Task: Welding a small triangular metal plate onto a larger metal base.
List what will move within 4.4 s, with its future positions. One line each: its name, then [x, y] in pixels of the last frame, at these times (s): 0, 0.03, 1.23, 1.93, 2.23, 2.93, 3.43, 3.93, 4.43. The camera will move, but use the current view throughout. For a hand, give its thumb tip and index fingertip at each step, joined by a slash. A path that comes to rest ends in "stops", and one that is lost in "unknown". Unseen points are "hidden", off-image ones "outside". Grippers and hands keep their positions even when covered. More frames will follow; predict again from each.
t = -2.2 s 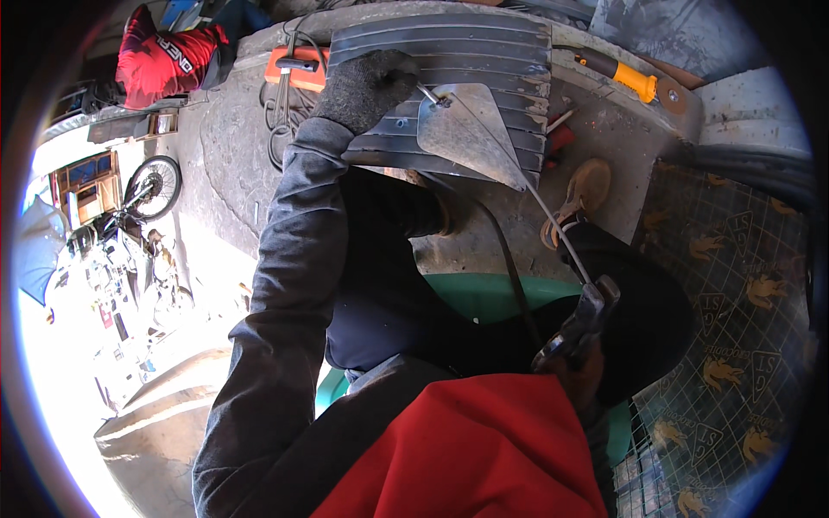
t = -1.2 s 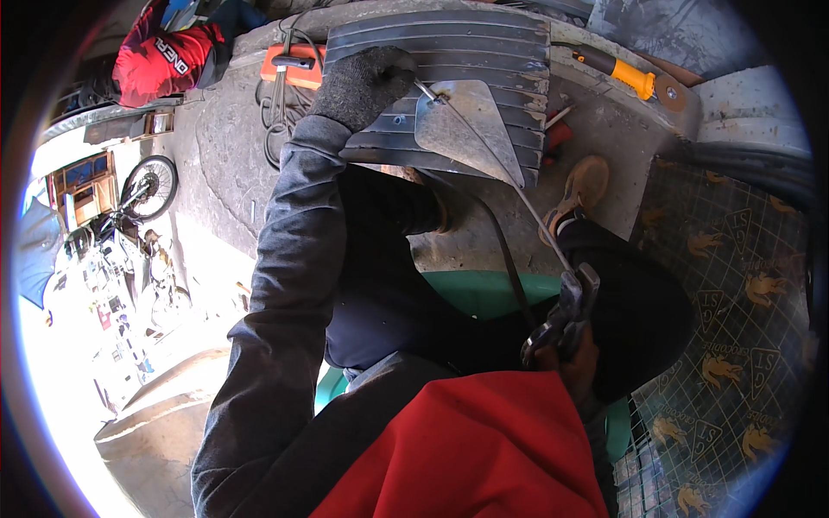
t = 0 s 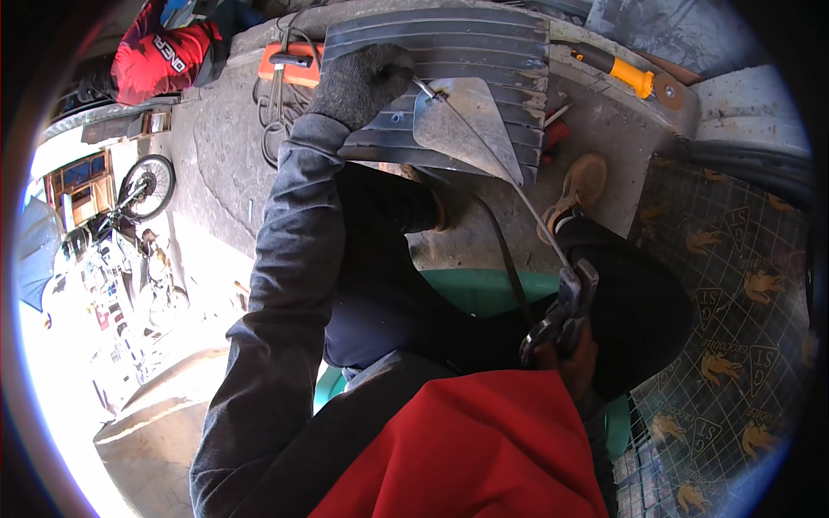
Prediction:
welding electrode holder with rod: [567, 308] [567, 308] [564, 305] [562, 304] [563, 305] [578, 303] [582, 299] [610, 287] [621, 280]
right hand: [537, 344]/[554, 324] [537, 344]/[554, 325] [536, 342]/[553, 321] [532, 340]/[555, 322] [533, 341]/[553, 316] [546, 337]/[557, 308] [548, 330]/[557, 308] [566, 307]/[575, 292] [578, 295]/[581, 286]

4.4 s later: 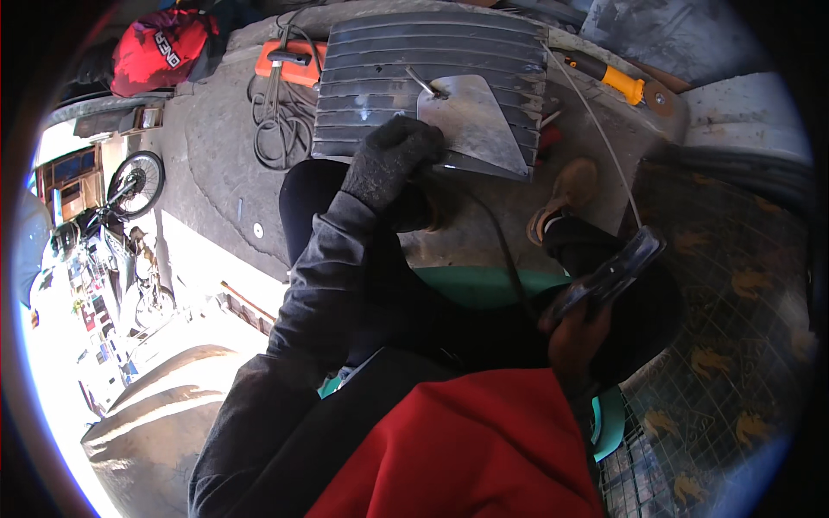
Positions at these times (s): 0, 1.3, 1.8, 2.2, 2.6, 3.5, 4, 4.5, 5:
triangular metal plate with bent stem: [470, 122] [436, 125] [432, 128] [423, 125] [425, 171] [272, 101] [295, 103] [295, 103] [288, 93]
welding electrode holder with rod: [614, 275] [621, 264] [621, 261] [615, 262] [610, 262] stops
left hand: [436, 141]/[436, 127] [418, 147]/[440, 158] [447, 178]/[440, 145] [429, 190]/[423, 171] [416, 228]/[403, 221] [270, 137]/[269, 130] [283, 133]/[282, 128] stops
right hand: [574, 289]/[575, 281] [588, 276]/[583, 270] [589, 273]/[584, 266] [587, 272]/[581, 267] [580, 271]/[576, 264] [582, 265]/[580, 259] stops

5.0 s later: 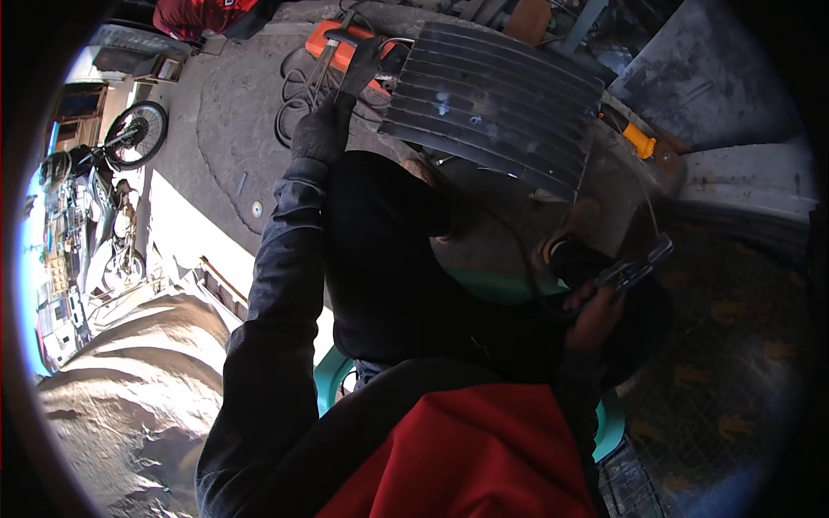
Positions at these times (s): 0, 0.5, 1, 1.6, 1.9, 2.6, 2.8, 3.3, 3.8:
triangular metal plate with bent stem: [359, 70] [369, 79] [367, 82] [435, 113] [476, 137] [478, 132] [479, 134] [480, 140] [507, 157]
left hand: [350, 104]/[341, 100] [355, 108]/[348, 102] [351, 107]/[343, 103] [429, 142]/[451, 149] [446, 129]/[509, 144] [419, 118]/[514, 137] [423, 120]/[517, 140] [474, 155]/[506, 172] [515, 189]/[512, 197]

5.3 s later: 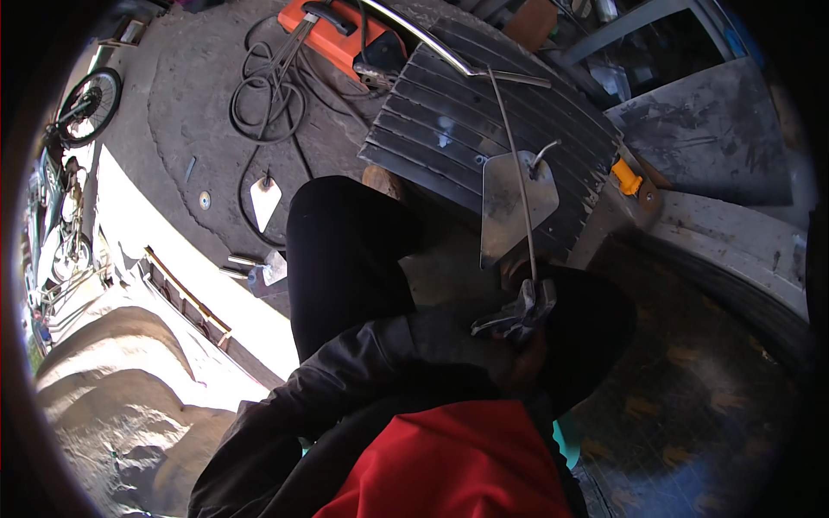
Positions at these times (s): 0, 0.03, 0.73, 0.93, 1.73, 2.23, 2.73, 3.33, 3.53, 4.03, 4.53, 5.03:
welding electrode holder with rod: [523, 311] [523, 310] [517, 308] [517, 308] [515, 307] [514, 305] [551, 312] [541, 307] [554, 316] [654, 286] [637, 272] [637, 266]
left hand: [510, 364]/[528, 326] [510, 362]/[528, 325] [504, 356]/[520, 324] [505, 356]/[521, 328] [501, 357]/[522, 309] [508, 355]/[525, 314] [523, 363]/[543, 317] [518, 354]/[532, 317] [518, 347]/[529, 321] [472, 233]/[466, 218] [525, 213]/[523, 221] [494, 234]/[497, 226]
right hand: [491, 335]/[515, 309] [491, 335]/[515, 309] [496, 329]/[513, 301] [495, 328]/[512, 302] [493, 328]/[512, 304] [490, 332]/[509, 306] [512, 333]/[533, 307] [514, 326]/[537, 294] [534, 327]/[554, 300] [651, 281]/[640, 276] [621, 272]/[618, 267] [618, 269]/[611, 267]

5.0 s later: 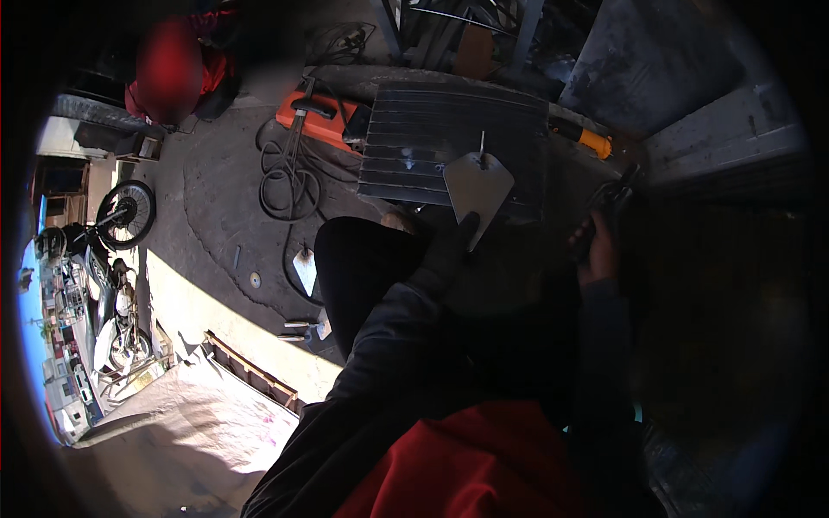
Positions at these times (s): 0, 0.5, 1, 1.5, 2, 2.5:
triangular metal plate with bent stem: [477, 192] [485, 187] [484, 171] stops
left hand: [475, 222]/[480, 218] [494, 245]/[491, 202] [484, 208]/[478, 181] [484, 196]/[478, 173] [478, 194]/[479, 176] [445, 173]/[493, 202]

